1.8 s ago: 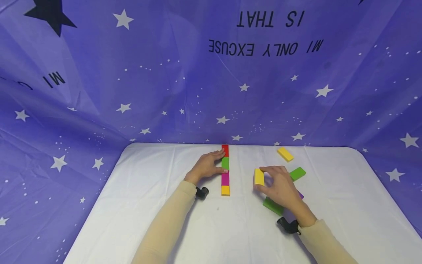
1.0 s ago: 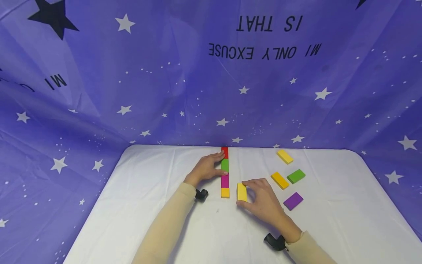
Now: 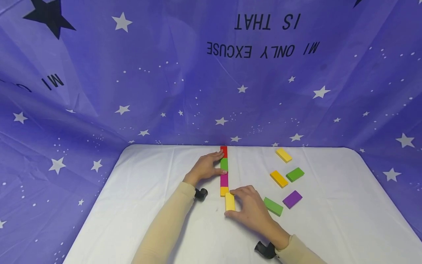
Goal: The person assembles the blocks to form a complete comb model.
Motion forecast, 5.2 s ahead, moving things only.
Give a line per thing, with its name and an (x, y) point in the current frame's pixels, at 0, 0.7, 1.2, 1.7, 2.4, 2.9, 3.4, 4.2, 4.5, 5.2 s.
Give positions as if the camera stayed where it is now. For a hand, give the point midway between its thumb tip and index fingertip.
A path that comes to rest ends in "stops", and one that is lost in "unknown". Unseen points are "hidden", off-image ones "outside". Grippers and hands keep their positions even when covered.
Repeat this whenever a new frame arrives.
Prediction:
pale yellow block: (230, 202) (226, 206) (225, 207) (226, 209) (224, 206) stops
right hand: (227, 204) (222, 209) (222, 210) (225, 212) (224, 209) (224, 209) (234, 202) (268, 200) (271, 205) (266, 206)

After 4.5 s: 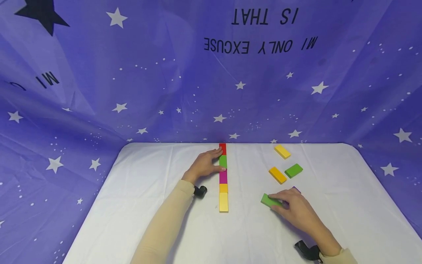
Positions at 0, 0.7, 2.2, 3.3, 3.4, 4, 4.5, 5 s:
light green block: (271, 202) (267, 202) (261, 204) (248, 209) (246, 211) (235, 219) (228, 222) (225, 223)
right hand: (270, 202) (265, 203) (259, 205) (245, 212) (243, 213) (231, 222) (224, 226) (222, 227)

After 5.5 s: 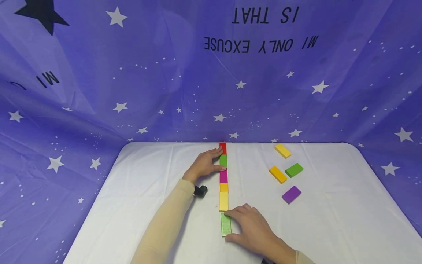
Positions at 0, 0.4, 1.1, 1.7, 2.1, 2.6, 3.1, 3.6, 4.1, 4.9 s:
right hand: (224, 228) (224, 228) (223, 226) (226, 223) (245, 198) (267, 177) (277, 171) (277, 173) (273, 170) (273, 169)

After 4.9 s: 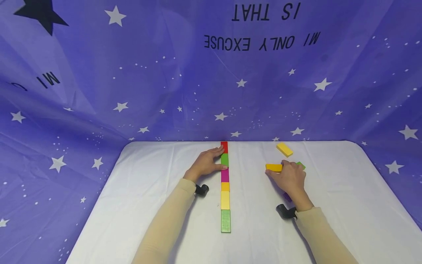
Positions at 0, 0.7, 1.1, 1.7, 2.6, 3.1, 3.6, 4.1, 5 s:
orange-yellow block: (274, 168) (273, 163) (267, 156) (261, 151) (247, 145) (243, 144) (239, 143) stops
right hand: (275, 168) (273, 163) (268, 157) (261, 151) (247, 145) (242, 144) (238, 144) stops

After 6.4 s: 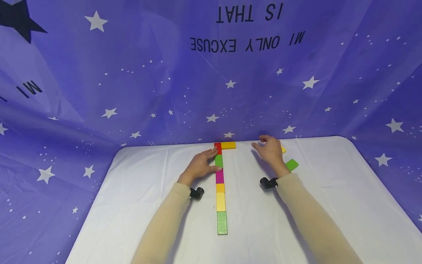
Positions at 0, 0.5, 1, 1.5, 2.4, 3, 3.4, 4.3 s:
pale yellow block: (283, 150) (283, 150) (277, 146) (276, 148) (274, 148) (272, 147) (266, 147) (243, 151)
right hand: (256, 140) (268, 141) (276, 145) (278, 147) (276, 150) (272, 147) (266, 147) (243, 151)

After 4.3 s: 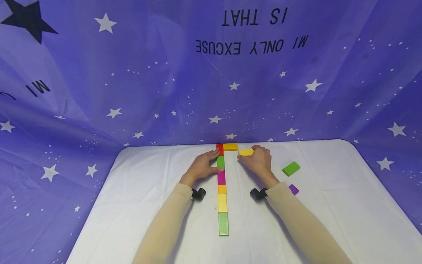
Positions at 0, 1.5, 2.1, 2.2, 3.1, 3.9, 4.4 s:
pale yellow block: (246, 153) (234, 156) stops
right hand: (245, 153) (236, 154) (233, 154) (233, 154) (241, 150) (271, 154) (283, 160)

